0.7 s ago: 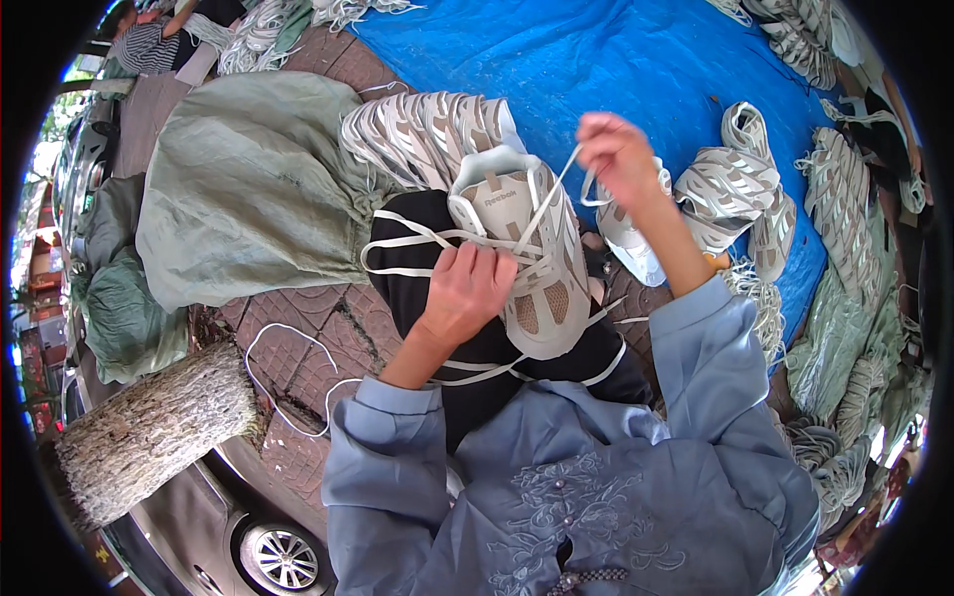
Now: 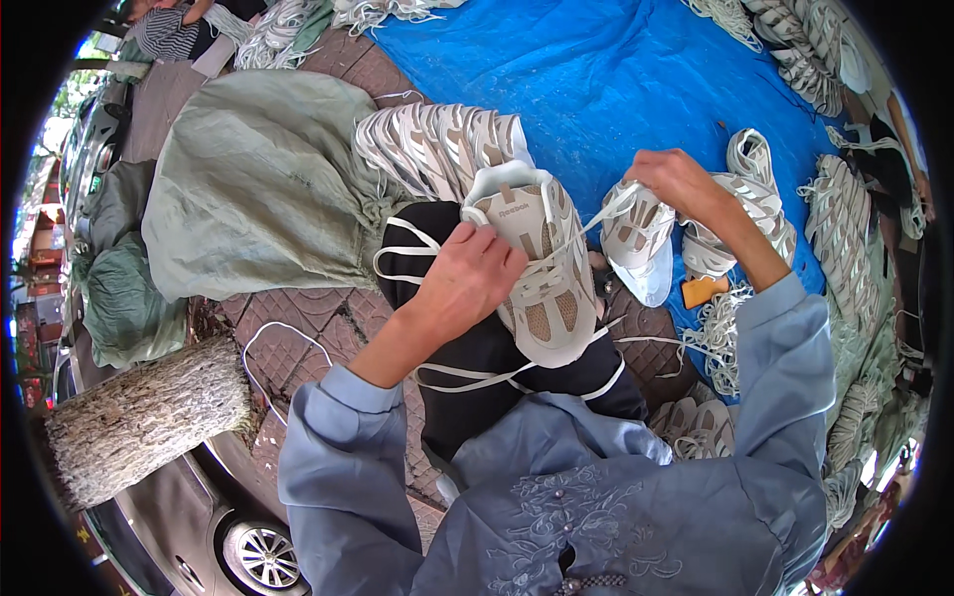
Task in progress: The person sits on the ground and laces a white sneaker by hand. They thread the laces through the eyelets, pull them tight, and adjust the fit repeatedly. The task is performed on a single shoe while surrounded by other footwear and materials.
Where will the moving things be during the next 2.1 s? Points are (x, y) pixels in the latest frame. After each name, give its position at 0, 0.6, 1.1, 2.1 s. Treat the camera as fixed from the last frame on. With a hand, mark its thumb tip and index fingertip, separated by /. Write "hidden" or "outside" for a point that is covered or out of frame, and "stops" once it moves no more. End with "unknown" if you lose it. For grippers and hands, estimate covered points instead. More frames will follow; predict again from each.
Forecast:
left hand: (494, 276)/(496, 269) (404, 277)/(404, 271) (156, 295)/(160, 290) (277, 268)/(286, 263)
right hand: (644, 185)/(634, 178) (681, 159)/(678, 160) (759, 150)/(752, 133) (852, 124)/(842, 108)

